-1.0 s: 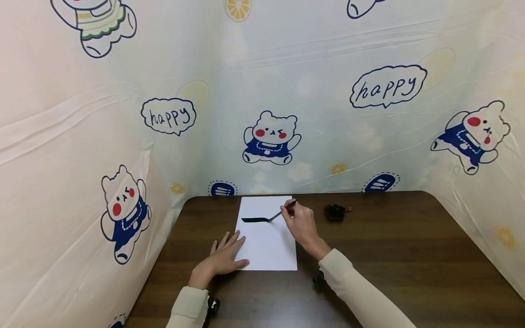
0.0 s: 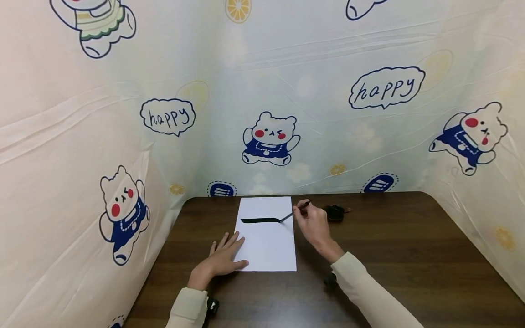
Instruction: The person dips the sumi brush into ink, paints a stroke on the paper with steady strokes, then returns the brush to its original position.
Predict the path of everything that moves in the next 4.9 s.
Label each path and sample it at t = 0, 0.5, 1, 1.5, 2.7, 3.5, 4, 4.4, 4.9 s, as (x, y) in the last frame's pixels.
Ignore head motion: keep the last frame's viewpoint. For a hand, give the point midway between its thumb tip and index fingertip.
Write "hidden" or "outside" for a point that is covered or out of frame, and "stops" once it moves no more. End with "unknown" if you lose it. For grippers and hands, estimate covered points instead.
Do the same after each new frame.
dark sumi brush: (295, 211) (301, 211) (305, 211) (307, 211) (312, 211) (318, 204) (327, 200) (335, 199) (345, 197)
right hand: (288, 208) (294, 208) (297, 208) (300, 208) (304, 208) (311, 202) (320, 198) (330, 196) (339, 194)

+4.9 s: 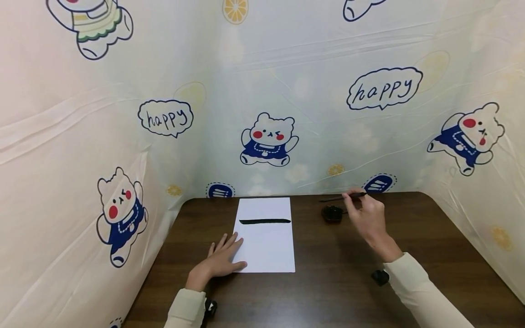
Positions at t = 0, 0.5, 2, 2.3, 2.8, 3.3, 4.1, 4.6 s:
dark sumi brush: (343, 198) (357, 196) (369, 198) (367, 200) (364, 202) (360, 204) (356, 209) (352, 214)
right hand: (338, 195) (351, 194) (361, 197) (359, 200) (355, 204) (351, 207) (348, 216) (346, 223)

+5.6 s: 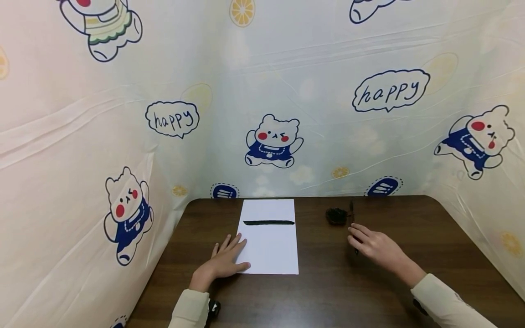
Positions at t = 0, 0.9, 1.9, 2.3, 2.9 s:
dark sumi brush: (354, 226) (351, 235) (352, 239) stops
right hand: (346, 238) (344, 247) stops

